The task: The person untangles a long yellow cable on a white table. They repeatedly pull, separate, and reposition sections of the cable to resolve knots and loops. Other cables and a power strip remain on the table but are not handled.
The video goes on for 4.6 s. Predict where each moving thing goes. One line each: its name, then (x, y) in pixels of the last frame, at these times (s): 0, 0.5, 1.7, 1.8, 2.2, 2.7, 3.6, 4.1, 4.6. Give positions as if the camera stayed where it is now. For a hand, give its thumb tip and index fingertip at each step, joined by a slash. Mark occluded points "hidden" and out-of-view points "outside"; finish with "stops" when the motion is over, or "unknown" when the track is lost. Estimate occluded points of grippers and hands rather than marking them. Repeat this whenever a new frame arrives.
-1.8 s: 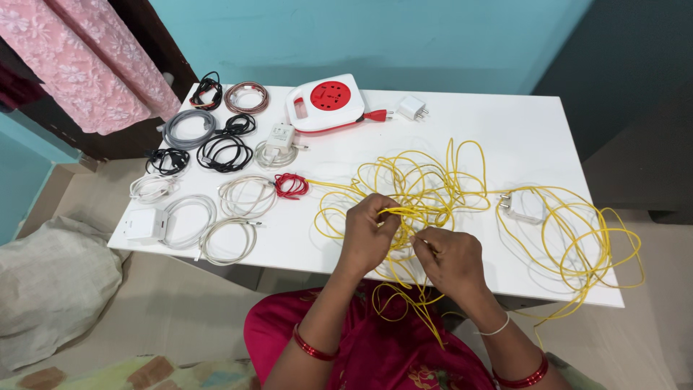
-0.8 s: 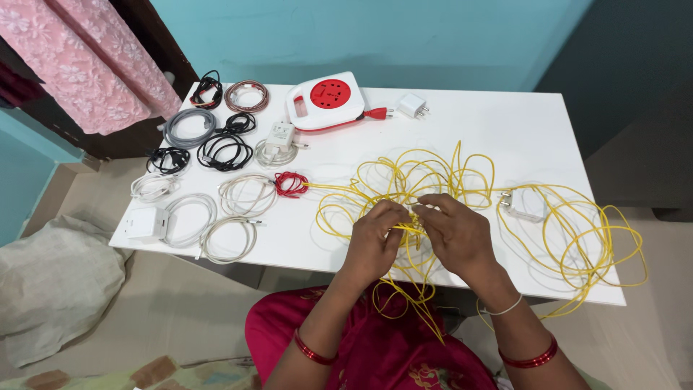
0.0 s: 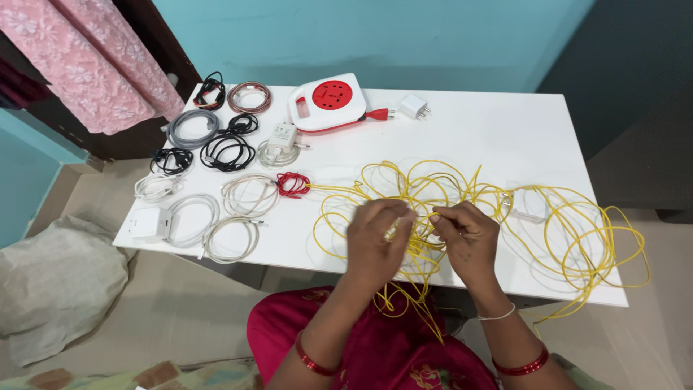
long yellow cable: (426, 222) (431, 219) (433, 212) (432, 212) (423, 213) (435, 213) (435, 212) (423, 212) (436, 214)
left hand: (412, 217)/(409, 210) (401, 196)/(403, 197) (418, 203)/(415, 200) (418, 201)/(414, 198) (416, 210)/(416, 201) (421, 207)/(416, 206) (421, 209)/(416, 208) (418, 212)/(416, 206) (424, 211)/(418, 206)
right hand: (434, 217)/(434, 212) (459, 199)/(461, 197) (456, 188)/(465, 171) (448, 200)/(458, 183) (432, 211)/(420, 197) (469, 185)/(468, 180) (463, 188)/(460, 185) (428, 212)/(421, 199) (458, 197)/(451, 189)

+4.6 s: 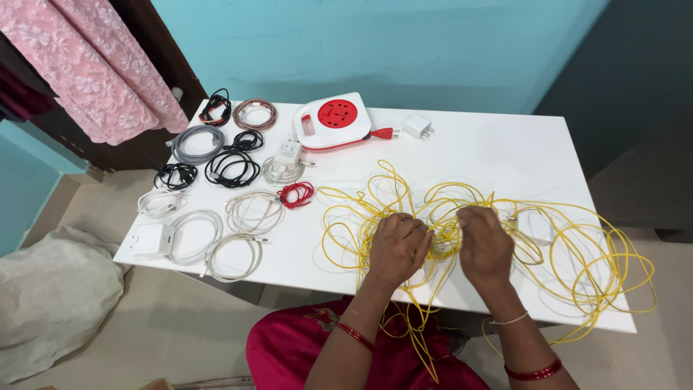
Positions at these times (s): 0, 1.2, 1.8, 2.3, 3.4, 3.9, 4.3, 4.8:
right hand: (467, 220)/(460, 213) (470, 224)/(462, 214) (445, 230)/(440, 217) (446, 231)/(443, 223) (440, 234)/(434, 223) (476, 218)/(472, 211) (440, 236)/(433, 223) (473, 222)/(467, 214)

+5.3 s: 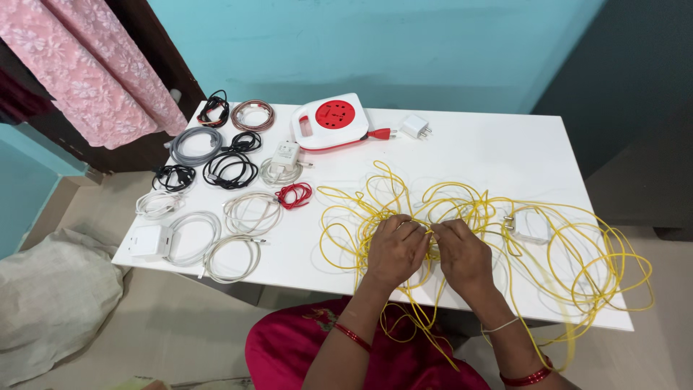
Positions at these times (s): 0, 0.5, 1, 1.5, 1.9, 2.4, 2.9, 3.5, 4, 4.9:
right hand: (440, 236)/(434, 227) (457, 228)/(454, 221) (446, 234)/(441, 228) (446, 234)/(442, 223) (449, 233)/(445, 227) (443, 238)/(441, 230) (462, 230)/(458, 224) (441, 235)/(436, 229) (470, 223)/(468, 218) (470, 223)/(469, 220)

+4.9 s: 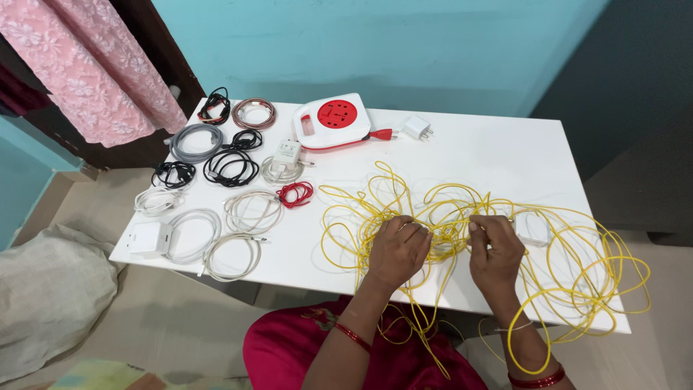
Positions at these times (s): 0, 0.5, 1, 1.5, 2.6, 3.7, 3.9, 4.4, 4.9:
right hand: (472, 223)/(472, 220) (441, 235)/(439, 230) (456, 231)/(453, 224) (452, 234)/(448, 229) (461, 233)/(460, 234) (460, 235)/(457, 236) (460, 235)/(456, 238) (454, 237)/(453, 234) (452, 231)/(451, 230)

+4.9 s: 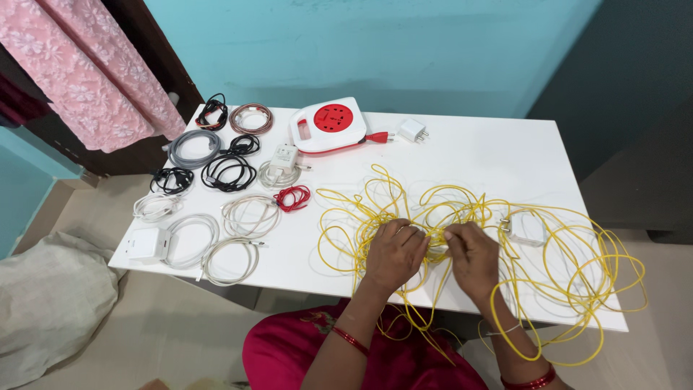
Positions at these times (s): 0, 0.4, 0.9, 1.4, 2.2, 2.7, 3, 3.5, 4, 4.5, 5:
right hand: (448, 233)/(447, 232) (467, 224)/(467, 221) (439, 238)/(439, 234) (454, 231)/(455, 225) (456, 229)/(456, 229) (442, 236)/(441, 230) (435, 238)/(433, 235) (477, 221)/(474, 219) (437, 242)/(430, 232) (478, 220)/(474, 213) (434, 243)/(428, 235)

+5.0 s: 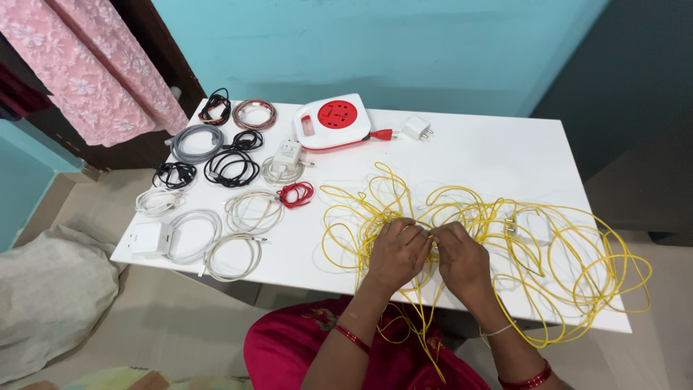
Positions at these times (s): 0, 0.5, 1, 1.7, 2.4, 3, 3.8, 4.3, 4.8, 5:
long yellow cable: (434, 238) (447, 235) (436, 236) (445, 237) (441, 237) (450, 236) (445, 236) (437, 237) (449, 235) (451, 235)
right hand: (439, 240)/(433, 232) (470, 223)/(466, 217) (445, 235)/(440, 231) (464, 232)/(462, 229) (452, 233)/(449, 224) (490, 217)/(488, 215) (460, 230)/(457, 225) (442, 238)/(438, 231) (479, 226)/(476, 221) (491, 223)/(487, 219)

